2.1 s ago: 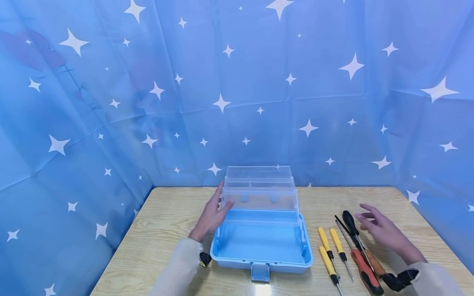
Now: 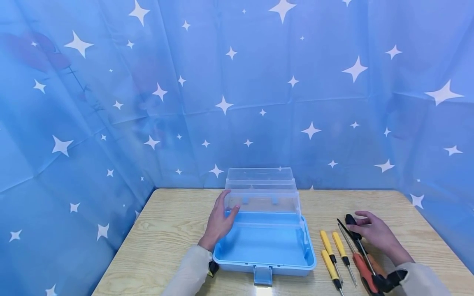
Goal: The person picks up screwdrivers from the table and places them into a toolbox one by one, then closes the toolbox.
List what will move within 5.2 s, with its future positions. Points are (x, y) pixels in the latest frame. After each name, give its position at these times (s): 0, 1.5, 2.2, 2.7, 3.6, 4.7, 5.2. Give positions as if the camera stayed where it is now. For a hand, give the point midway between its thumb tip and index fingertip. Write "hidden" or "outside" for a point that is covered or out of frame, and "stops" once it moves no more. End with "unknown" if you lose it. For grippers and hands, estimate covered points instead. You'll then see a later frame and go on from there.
black-handled screwdriver with yellow cap: (355, 232) (358, 222) (354, 212) (351, 207) (334, 197) (306, 192) (289, 196)
right hand: (358, 218) (361, 211) (358, 203) (356, 198) (339, 189) (311, 186) (294, 192)

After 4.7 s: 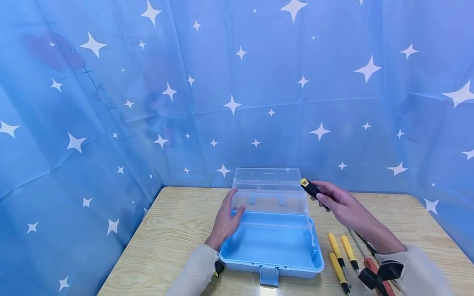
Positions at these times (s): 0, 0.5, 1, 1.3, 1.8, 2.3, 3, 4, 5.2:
black-handled screwdriver with yellow cap: (315, 193) (297, 197) (282, 203) (274, 208) (262, 216) (255, 227) (251, 238) (252, 245) (253, 249)
right hand: (320, 188) (302, 193) (287, 200) (277, 205) (265, 214) (257, 224) (253, 236) (254, 245) (255, 248)

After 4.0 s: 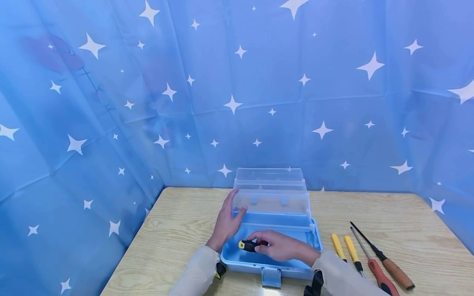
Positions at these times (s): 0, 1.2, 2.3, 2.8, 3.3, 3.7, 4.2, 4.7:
black-handled screwdriver with yellow cap: (253, 247) (255, 250) (255, 254) (255, 256) (254, 261) stops
right hand: (256, 246) (257, 249) (258, 253) (259, 255) (260, 255) (259, 252) (261, 251) (264, 249)

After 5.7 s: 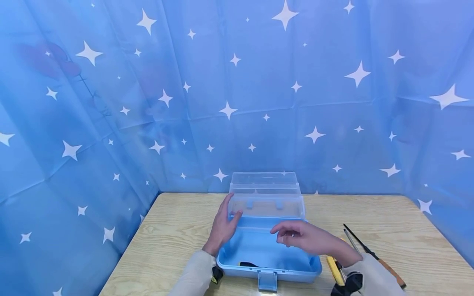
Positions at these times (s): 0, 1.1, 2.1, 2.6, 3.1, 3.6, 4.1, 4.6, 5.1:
right hand: (282, 236) (323, 223) (363, 228) (378, 238) (381, 247) (377, 251) stops

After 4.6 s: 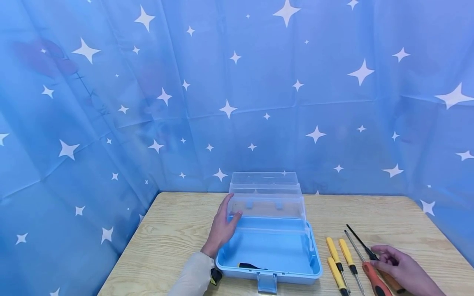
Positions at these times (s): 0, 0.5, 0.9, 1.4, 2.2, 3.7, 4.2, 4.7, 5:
wooden-handled screwdriver with black shaft: (373, 256) (372, 255) (373, 251) (377, 248) (383, 243) (374, 227) (369, 223) (363, 219) (357, 216)
right hand: (377, 256) (377, 255) (378, 252) (380, 248) (391, 243) (380, 227) (374, 223) (368, 220) (363, 217)

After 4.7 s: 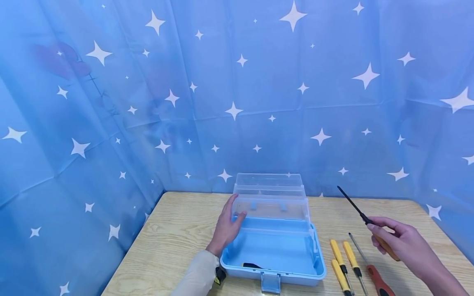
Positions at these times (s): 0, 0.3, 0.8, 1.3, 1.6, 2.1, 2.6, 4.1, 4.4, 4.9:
wooden-handled screwdriver with black shaft: (367, 221) (361, 218) (351, 214) (336, 212) (330, 212) (320, 213) (311, 215) (290, 229) (287, 232) (283, 237)
right hand: (372, 223) (367, 219) (356, 215) (341, 212) (334, 213) (325, 214) (315, 216) (295, 230) (292, 234) (287, 239)

